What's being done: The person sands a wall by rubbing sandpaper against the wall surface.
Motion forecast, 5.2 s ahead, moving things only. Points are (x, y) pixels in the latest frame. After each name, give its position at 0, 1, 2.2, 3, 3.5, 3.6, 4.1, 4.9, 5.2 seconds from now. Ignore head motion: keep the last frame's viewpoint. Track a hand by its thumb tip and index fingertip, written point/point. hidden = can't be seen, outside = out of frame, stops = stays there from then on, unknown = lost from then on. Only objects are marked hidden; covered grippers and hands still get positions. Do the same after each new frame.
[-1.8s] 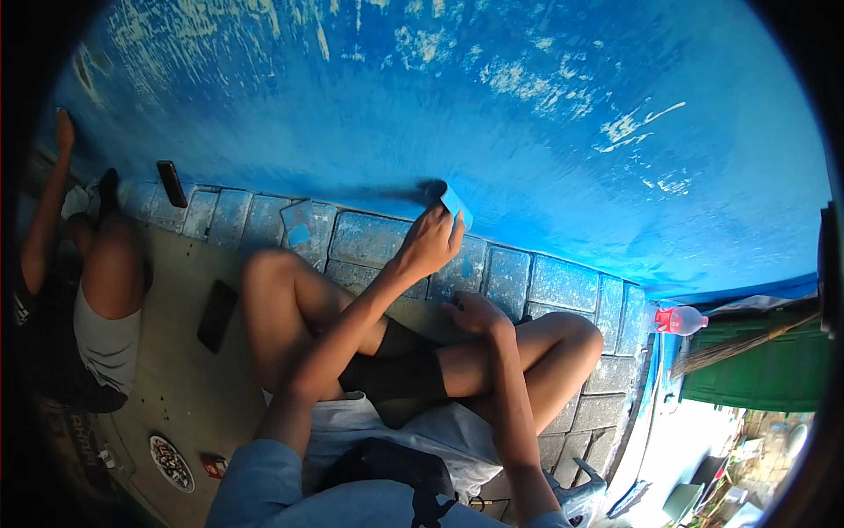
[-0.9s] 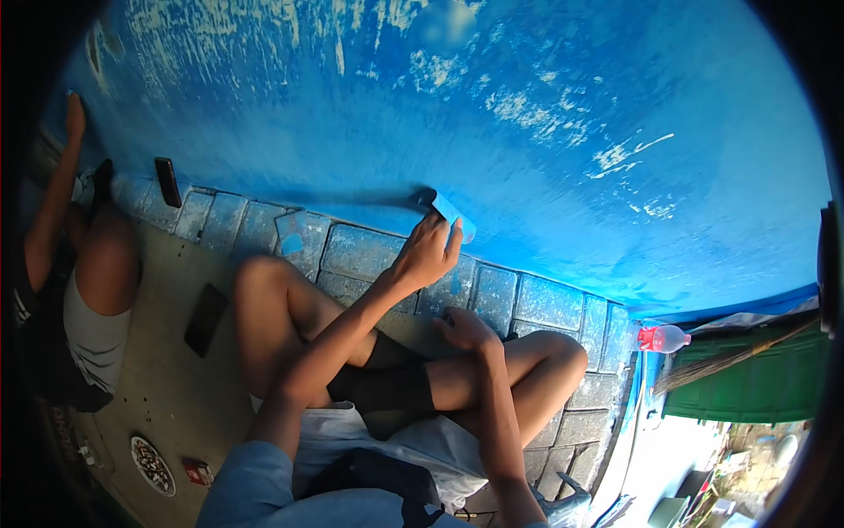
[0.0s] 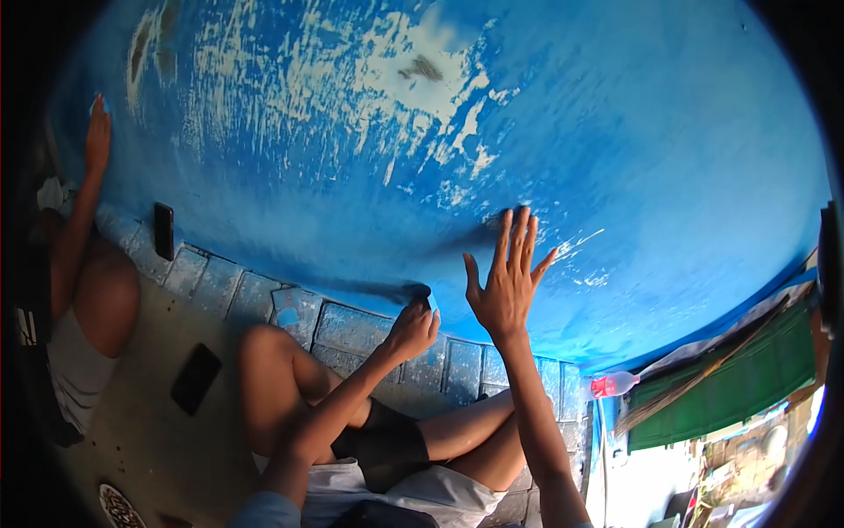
folded blue sandpaper: (429, 300) (425, 298) (435, 290) (422, 303) (416, 305) (425, 299) (424, 299) (414, 304) (415, 286)
left hand: (435, 316)/(431, 314) (441, 313)/(439, 307) (441, 299)/(441, 302) (430, 316)/(426, 311) (425, 318)/(422, 316) (433, 310)/(431, 308) (431, 309)/(427, 309) (420, 312)/(416, 311) (422, 298)/(418, 297)
right hand: (472, 255)/(511, 213) (478, 325)/(510, 297) (414, 401)/(411, 385) (420, 380)/(416, 375) (419, 382)/(418, 377) stops

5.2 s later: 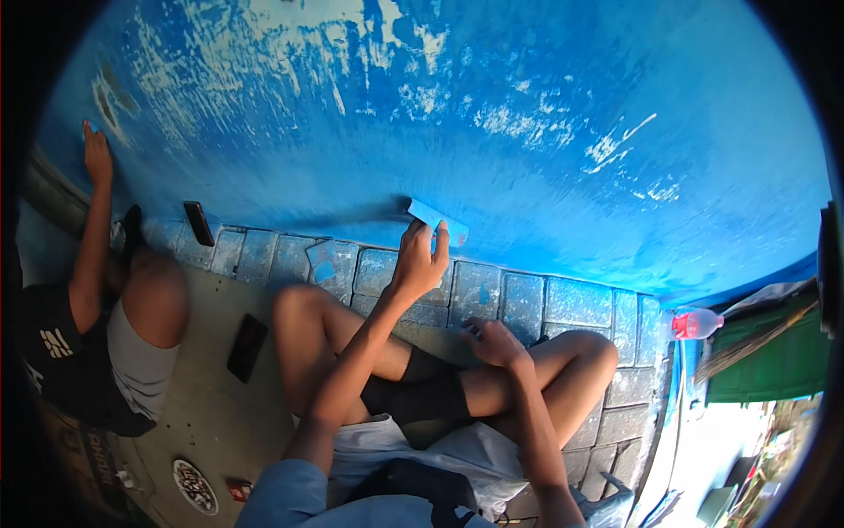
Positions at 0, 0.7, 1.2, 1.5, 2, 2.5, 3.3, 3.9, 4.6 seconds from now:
folded blue sandpaper: (435, 219) (433, 238) (426, 234) (427, 221) (424, 222) (430, 222) (434, 231) (437, 225) (439, 243)
left hand: (444, 231)/(442, 231) (440, 246)/(436, 246) (435, 241)/(432, 240) (434, 229)/(432, 232) (430, 227)/(430, 231) (436, 231)/(436, 233) (444, 241)/(438, 244) (447, 239)/(444, 238) (443, 253)/(439, 254)

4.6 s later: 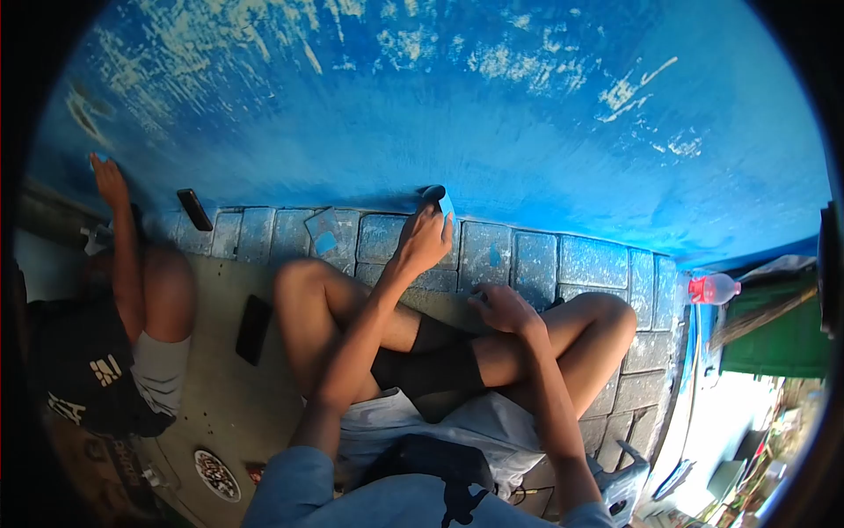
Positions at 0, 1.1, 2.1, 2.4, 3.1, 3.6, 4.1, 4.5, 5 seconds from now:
folded blue sandpaper: (443, 203) (445, 193) (453, 187) (454, 204) (457, 204) (454, 209) (455, 205) (450, 203) (448, 196)
left hand: (448, 214)/(443, 215) (453, 205)/(448, 206) (463, 205)/(458, 205) (460, 216)/(455, 218) (464, 218)/(459, 219) (461, 224)/(458, 222) (462, 221)/(457, 221) (457, 215)/(454, 214) (457, 211)/(453, 208)

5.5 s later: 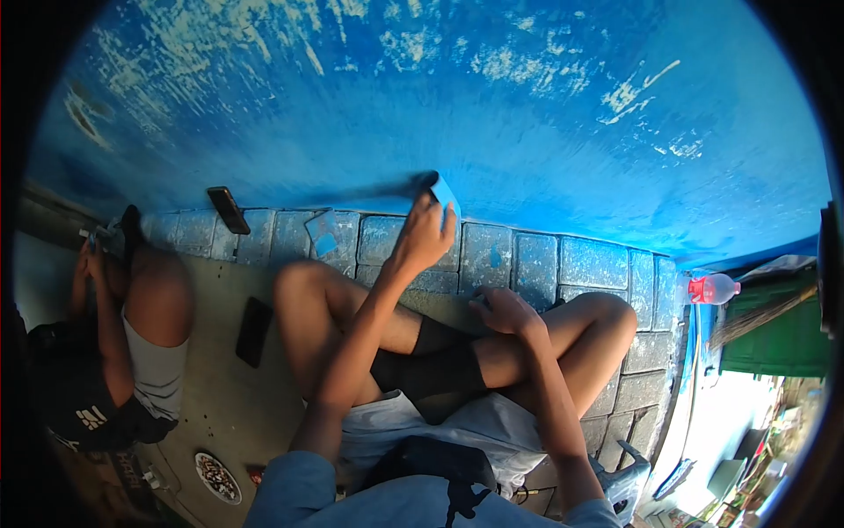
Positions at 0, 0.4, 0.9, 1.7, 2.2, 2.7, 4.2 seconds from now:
folded blue sandpaper: (444, 193) (433, 169) (436, 169) (446, 186) (445, 181) (446, 190) (468, 194)
left hand: (451, 209)/(446, 204) (440, 176)/(440, 179) (444, 186)/(442, 184) (449, 201)/(447, 199) (451, 196)/(448, 197) (452, 205)/(449, 205) (473, 211)/(468, 211)

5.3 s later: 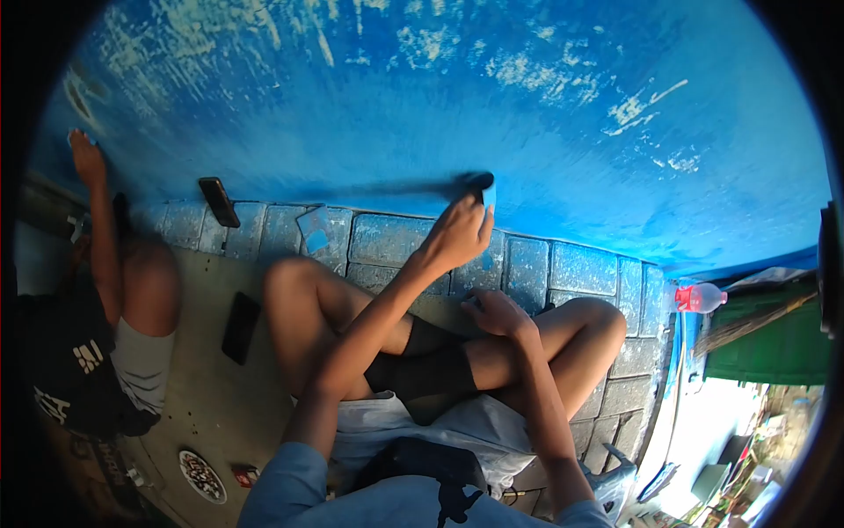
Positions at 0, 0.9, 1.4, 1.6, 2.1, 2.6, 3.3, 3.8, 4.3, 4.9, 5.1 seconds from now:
folded blue sandpaper: (487, 191) (495, 175) (470, 175) (458, 207) (441, 199) (403, 148) (431, 158) (446, 157) (449, 128) (473, 135) (481, 172)
left hand: (490, 211)/(487, 213) (500, 201)/(496, 202) (478, 198)/(475, 197) (461, 225)/(456, 222) (445, 212)/(442, 208) (412, 158)/(413, 159) (441, 177)/(439, 177) (456, 175)/(453, 176) (460, 135)/(456, 138) (485, 146)/(478, 136) (488, 179)/(484, 170)

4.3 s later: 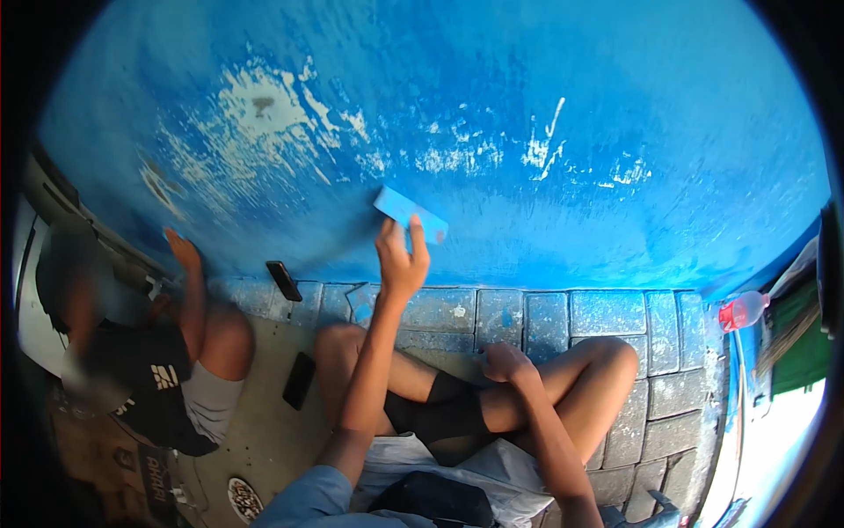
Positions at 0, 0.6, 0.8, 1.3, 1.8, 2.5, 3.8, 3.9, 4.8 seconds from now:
folded blue sandpaper: (410, 214) (428, 216) (453, 241) (462, 247) (473, 238) (482, 243) (509, 211) (511, 207) (538, 253)
left hand: (416, 218)/(420, 220) (436, 222)/(436, 215) (458, 245)/(458, 239) (465, 253)/(465, 250) (480, 247)/(479, 241) (488, 252)/(486, 243) (514, 220)/(512, 214) (519, 218)/(516, 214) (539, 266)/(536, 250)

